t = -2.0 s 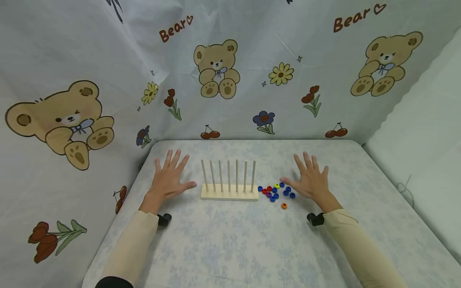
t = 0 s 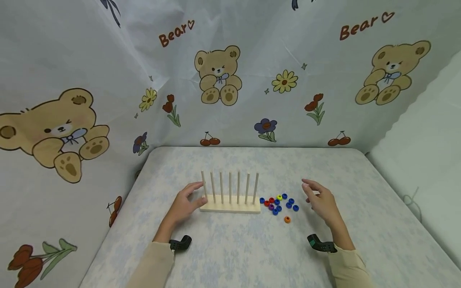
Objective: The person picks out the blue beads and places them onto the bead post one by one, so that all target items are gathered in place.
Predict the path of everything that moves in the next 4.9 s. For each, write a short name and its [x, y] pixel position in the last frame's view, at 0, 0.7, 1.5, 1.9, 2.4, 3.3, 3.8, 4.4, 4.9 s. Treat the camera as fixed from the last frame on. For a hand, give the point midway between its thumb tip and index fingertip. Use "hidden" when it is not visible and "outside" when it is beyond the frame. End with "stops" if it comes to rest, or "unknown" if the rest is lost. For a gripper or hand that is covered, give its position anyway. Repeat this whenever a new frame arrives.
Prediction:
blue bead: [296, 208] [296, 208] [296, 208] [295, 208] [296, 197] [287, 170] [278, 165] [269, 165] [263, 168]
left hand: [208, 192] [213, 200] stops
right hand: [306, 182] [298, 205] [298, 210] [297, 210] [298, 199] [288, 171] [280, 166] [270, 166] [264, 169]

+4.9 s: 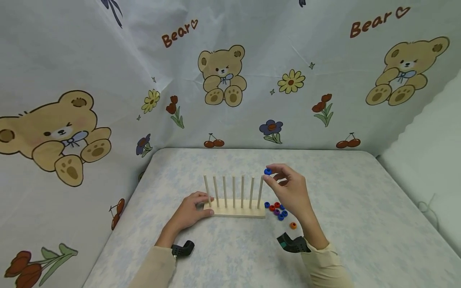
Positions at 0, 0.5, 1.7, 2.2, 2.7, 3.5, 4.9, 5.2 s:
blue bead: [268, 172] [265, 174] [262, 178] [262, 179] [258, 207] stops
right hand: [269, 173] [266, 176] [263, 180] [263, 181] [264, 181] [279, 173] [300, 178] [304, 184]

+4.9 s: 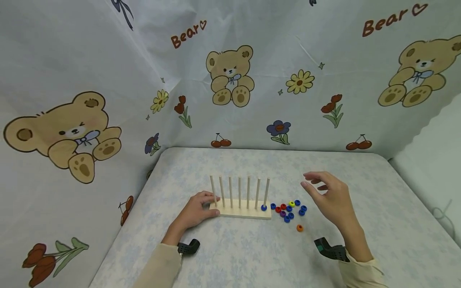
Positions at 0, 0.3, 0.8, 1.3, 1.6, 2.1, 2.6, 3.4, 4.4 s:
right hand: [307, 180] [311, 187] [313, 192] [314, 201] [315, 203] [313, 204] [309, 206] [308, 208] [307, 210]

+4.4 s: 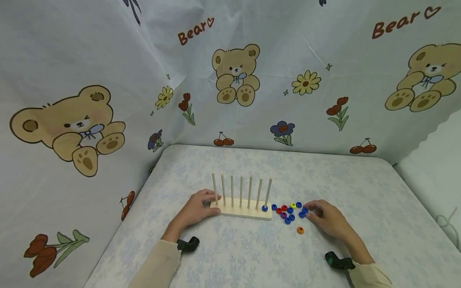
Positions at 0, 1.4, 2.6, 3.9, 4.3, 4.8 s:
blue bead: [305, 211] [307, 209] [308, 197] [291, 178] [288, 177] [285, 177]
right hand: [309, 212] [309, 211] [311, 198] [294, 180] [291, 179] [289, 180]

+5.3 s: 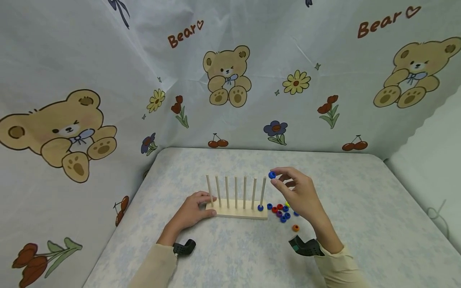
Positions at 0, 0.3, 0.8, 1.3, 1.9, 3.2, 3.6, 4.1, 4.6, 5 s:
blue bead: [272, 175] [271, 174] [268, 175] [266, 176] [265, 178] [260, 205] stops
right hand: [275, 177] [274, 176] [271, 175] [268, 177] [267, 180] [269, 181] [278, 177] [294, 171] [304, 172] [305, 177]

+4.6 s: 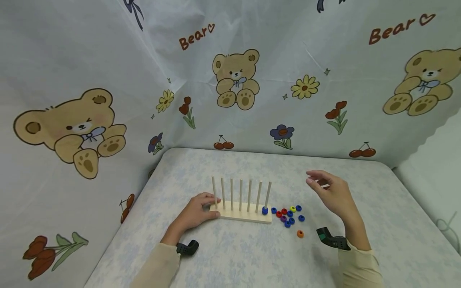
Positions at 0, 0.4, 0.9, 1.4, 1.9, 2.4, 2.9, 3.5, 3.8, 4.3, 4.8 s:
right hand: [310, 177] [311, 182] [307, 190] [304, 196] [304, 201] [300, 206] [300, 208] stops

